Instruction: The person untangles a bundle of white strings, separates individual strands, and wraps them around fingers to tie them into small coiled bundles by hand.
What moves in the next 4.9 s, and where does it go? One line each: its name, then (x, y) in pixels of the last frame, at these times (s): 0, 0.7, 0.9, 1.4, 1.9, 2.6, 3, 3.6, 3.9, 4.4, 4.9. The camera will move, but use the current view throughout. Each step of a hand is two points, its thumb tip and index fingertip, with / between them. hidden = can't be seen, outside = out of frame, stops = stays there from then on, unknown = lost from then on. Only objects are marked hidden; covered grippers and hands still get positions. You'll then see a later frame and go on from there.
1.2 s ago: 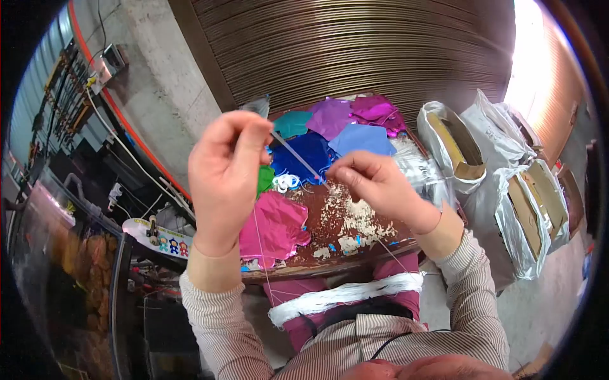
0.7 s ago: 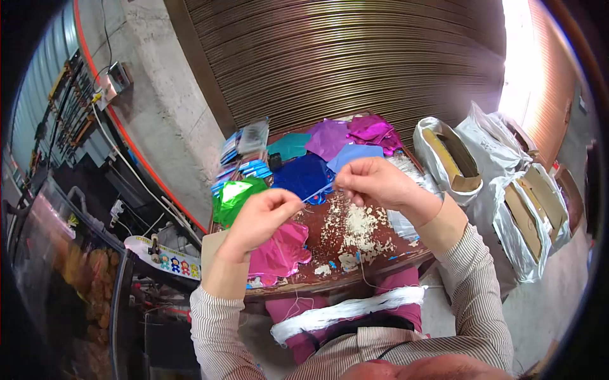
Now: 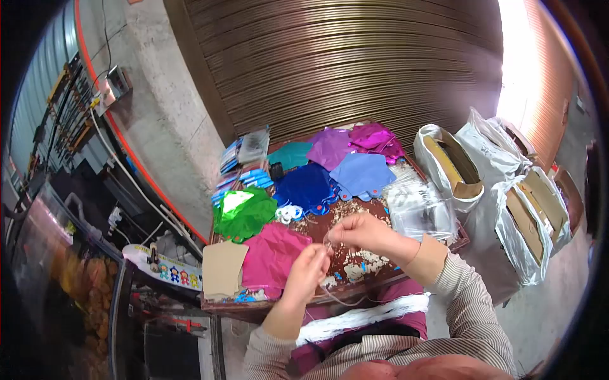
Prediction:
single white string strand: (328, 246) (346, 286) (351, 267) (359, 277) (373, 315) (374, 252) (405, 199) (467, 115) (433, 148) (404, 182) (393, 202)
left hand: (323, 253)/(329, 252) (337, 282)/(340, 278) (347, 288)/(350, 284) (345, 297)/(349, 295) (346, 300)/(352, 298) (354, 303)/(359, 301) (336, 302)/(340, 302) (275, 335)/(281, 337) (188, 300)/(199, 298) (267, 308)/(272, 312) (303, 262)/(308, 250)
right hand: (334, 238)/(331, 243) (351, 277)/(351, 278) (352, 278)/(350, 279) (360, 283)/(359, 287) (374, 309)/(376, 312) (364, 265)/(357, 267) (409, 191)/(405, 183) (467, 110)/(464, 110) (429, 144)/(425, 149) (400, 182)/(395, 184) (385, 205)/(381, 207)

